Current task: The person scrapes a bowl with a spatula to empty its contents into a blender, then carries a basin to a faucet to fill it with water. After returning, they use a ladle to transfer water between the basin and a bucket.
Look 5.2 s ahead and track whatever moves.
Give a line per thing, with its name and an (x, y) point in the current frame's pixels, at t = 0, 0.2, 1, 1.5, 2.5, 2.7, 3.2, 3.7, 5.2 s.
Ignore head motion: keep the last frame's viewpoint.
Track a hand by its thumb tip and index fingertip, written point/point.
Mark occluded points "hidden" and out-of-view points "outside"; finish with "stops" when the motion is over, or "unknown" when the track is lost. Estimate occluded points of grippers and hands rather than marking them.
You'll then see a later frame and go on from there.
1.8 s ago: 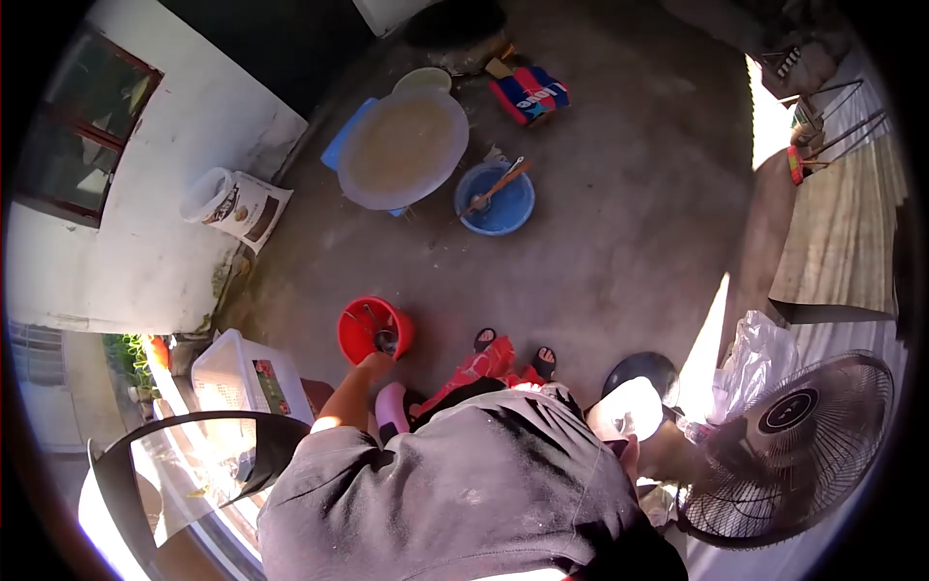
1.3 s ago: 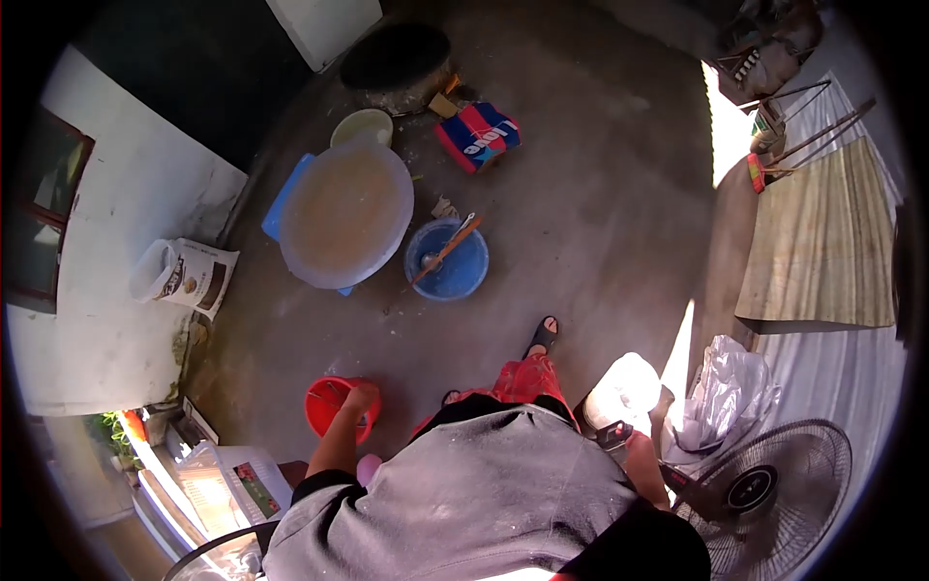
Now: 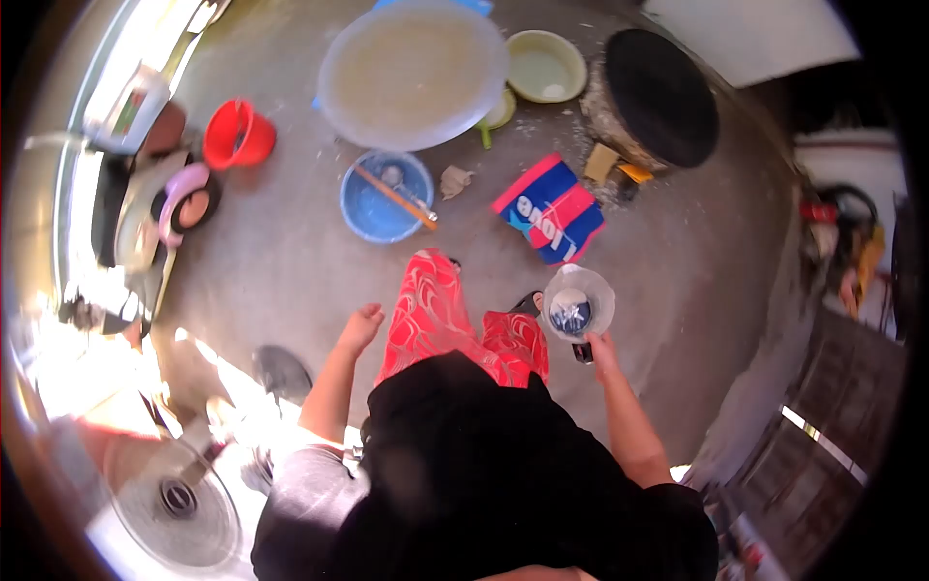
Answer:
clear blender jar with black handle: (578, 306) (549, 283) (420, 270) (429, 268) stops
stool with pink and blue cushion: (550, 211) (550, 211) (550, 211) (550, 211) (533, 230) (527, 268) (552, 320) (533, 310) (526, 306)
left hand: (383, 312)/(379, 306) (418, 361)/(411, 357) (477, 383)/(444, 370) (476, 369)/(442, 355) (481, 284)/(477, 280) (469, 283)/(464, 279) (489, 265)/(481, 256) (511, 283)/(500, 270) (487, 258)/(482, 253)
right hand: (588, 336)/(590, 326) (569, 307)/(569, 291) (438, 277)/(440, 256) (461, 265)/(465, 242) (553, 214)/(549, 201) (541, 256)/(529, 243) (549, 310)/(535, 309) (546, 311)/(532, 308) (497, 125)/(498, 127)

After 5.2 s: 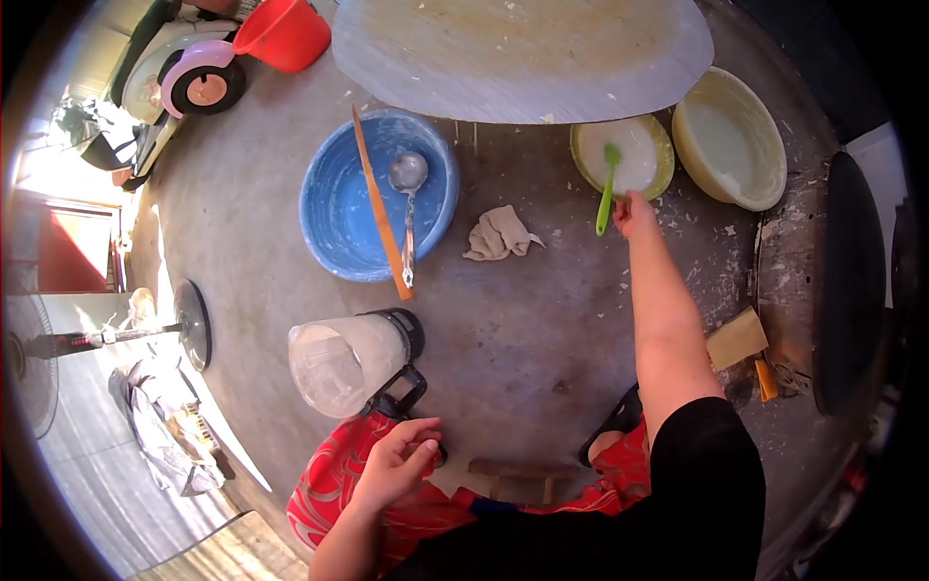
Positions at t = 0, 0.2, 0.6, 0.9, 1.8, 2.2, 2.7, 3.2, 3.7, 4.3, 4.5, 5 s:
yellow-green bowl: (621, 154) (619, 177) (551, 311) (361, 495) (246, 460) (246, 443) (246, 441) (248, 407) (258, 393) (265, 385) stops
green spatula: (607, 189) (609, 220) (588, 357) (464, 510) (269, 484) (292, 448) (318, 434) (335, 433) (336, 423) (218, 420) (266, 422) (237, 397)
left hand: (432, 445)/(436, 422) (439, 451)/(442, 428) (412, 485)/(418, 449) (327, 514)/(361, 468) (265, 492)/(264, 457) (262, 474)/(251, 443) (263, 470)/(247, 442) (257, 442)/(229, 414) (259, 424)/(220, 399) (258, 419)/(223, 389) (260, 420)/(226, 389) (262, 419)/(230, 388)
right hand: (626, 185)/(625, 190) (629, 220)/(629, 223) (615, 331)/(617, 332) (500, 459)/(501, 464) (327, 520)/(309, 501) (350, 491)/(339, 465) (382, 476)/(373, 452) (399, 476)/(392, 451) (406, 461)/(397, 440) (262, 467)/(242, 449) (311, 444)/(304, 434) (281, 436)/(281, 427)

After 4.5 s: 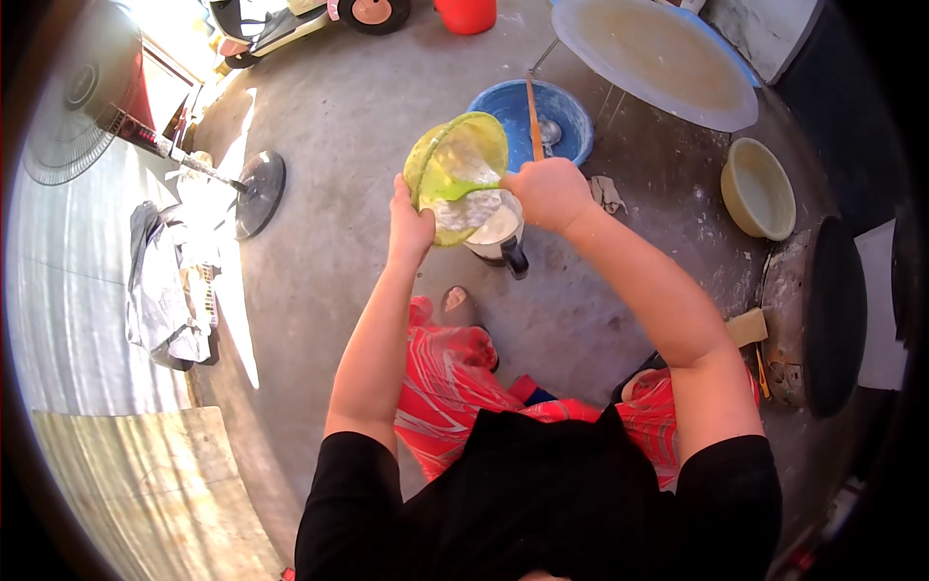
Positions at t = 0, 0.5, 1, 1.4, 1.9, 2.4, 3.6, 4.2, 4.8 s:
yellow-green bowl: (456, 177) (453, 178) (458, 178) (457, 178) (461, 176) (466, 176) (471, 177) stops
green spatula: (472, 186) (480, 147) (495, 142) (511, 165) (487, 149) (496, 183) (505, 207) (482, 203) (482, 227)
left hand: (422, 210)/(398, 176) (422, 211)/(400, 178) (425, 211)/(402, 176) (420, 212)/(408, 176) (425, 214)/(414, 174) (429, 212)/(414, 167) (436, 216)/(416, 172) stops
right hand: (532, 196)/(522, 193) (532, 168)/(530, 166) (537, 168)/(534, 168) (560, 185)/(549, 171) (541, 157)/(531, 152) (554, 196)/(545, 196) (548, 224)/(545, 224) (533, 226)/(527, 220) (538, 277)/(532, 260)

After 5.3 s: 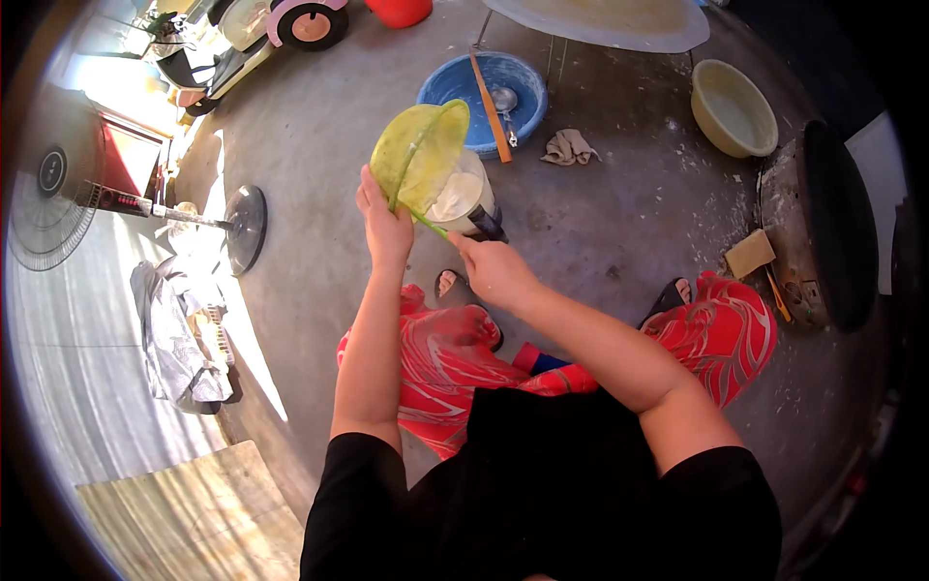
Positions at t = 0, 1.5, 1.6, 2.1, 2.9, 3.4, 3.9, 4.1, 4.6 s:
yellow-green bowl: (420, 155) (415, 157) (414, 158) (414, 156) (415, 157) (412, 157) (405, 159) (405, 159) (389, 164)
green spatula: (427, 222) (449, 167) (451, 184) (456, 179) (443, 175) (440, 217) (461, 201) (456, 203) (469, 200)
left hand: (396, 209)/(364, 167) (396, 208)/(362, 169) (397, 209)/(362, 170) (396, 210)/(363, 171) (397, 208)/(364, 170) (393, 209)/(359, 169) (391, 210)/(353, 176) (390, 209)/(353, 176) (375, 210)/(338, 183)
right hand: (471, 262)/(455, 234) (489, 194)/(490, 188) (494, 211)/(495, 205) (507, 213)/(505, 206) (494, 203)/(491, 197) (500, 237)/(488, 227) (505, 237)/(498, 225) (501, 239)/(494, 227) (512, 231)/(503, 216)

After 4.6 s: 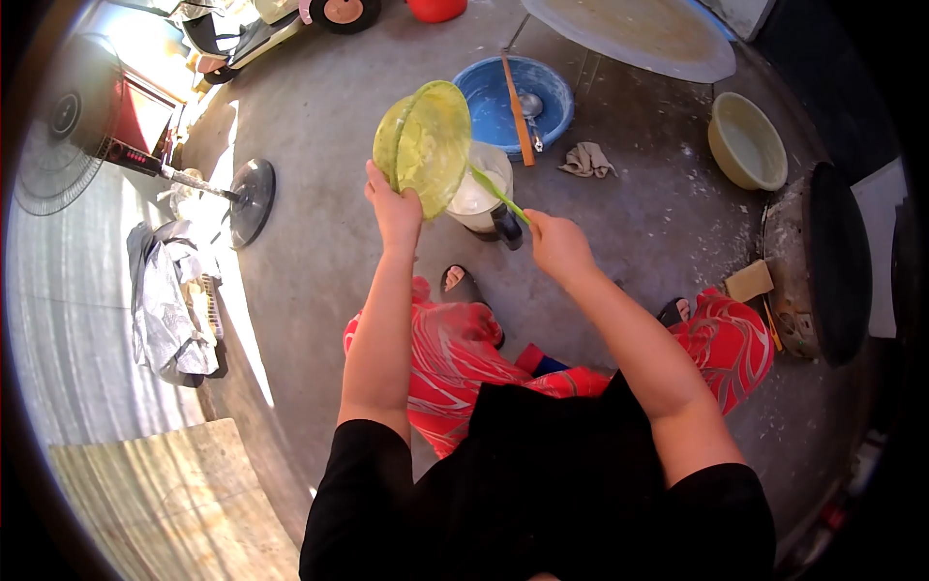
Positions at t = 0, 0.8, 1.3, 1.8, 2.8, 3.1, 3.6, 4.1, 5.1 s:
yellow-green bowl: (424, 148) (417, 137) (438, 148) (446, 148) (409, 145) (408, 150) (394, 141) (401, 143) (378, 141)
green spatula: (499, 195) (480, 193) (475, 177) (478, 170) (505, 190) (516, 186) (478, 203) (478, 185) (503, 205)
left hand: (404, 192)/(369, 160) (396, 189)/(367, 161) (405, 196)/(377, 159) (415, 196)/(388, 151) (384, 193)/(360, 164) (379, 198)/(354, 169) (375, 193)/(353, 166) (375, 195)/(353, 167) (364, 198)/(349, 174)
right hand: (537, 230)/(530, 214) (531, 228)/(521, 212) (527, 232)/(511, 201) (526, 216)/(514, 193) (546, 226)/(537, 212) (548, 216)/(543, 203) (533, 243)/(523, 229) (529, 237)/(517, 218) (542, 228)/(535, 214)

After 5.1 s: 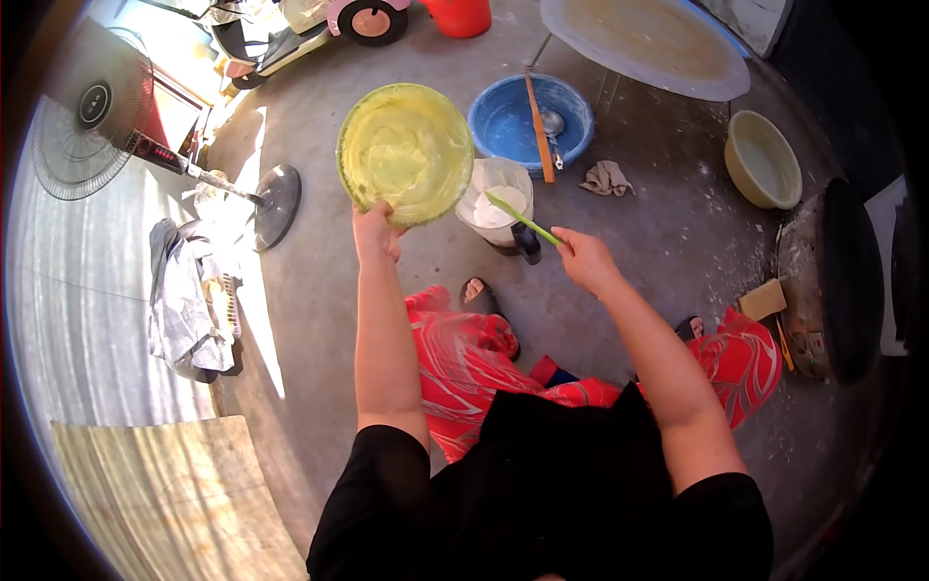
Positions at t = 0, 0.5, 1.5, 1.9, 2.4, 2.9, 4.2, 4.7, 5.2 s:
yellow-green bowl: (405, 154) (423, 135) (364, 156) (367, 156) (420, 153) (596, 193) (633, 231) stops
green spatula: (523, 219) (491, 183) (514, 211) (502, 201) (523, 195) (597, 240) (631, 259) stops
left hand: (390, 207)/(376, 184) (402, 203)/(383, 175) (379, 209)/(352, 192) (379, 208)/(352, 190) (413, 203)/(398, 185) (544, 228)/(549, 215) (585, 274)/(583, 276) (505, 240)/(526, 242) (398, 273)/(388, 247)
right hand: (559, 243)/(553, 229) (544, 222)/(532, 206) (561, 245)/(551, 227) (557, 247)/(545, 222) (561, 222)/(549, 223) (585, 318)/(586, 268) (651, 308)/(649, 284) (636, 319)/(633, 302) (636, 334)/(632, 318)

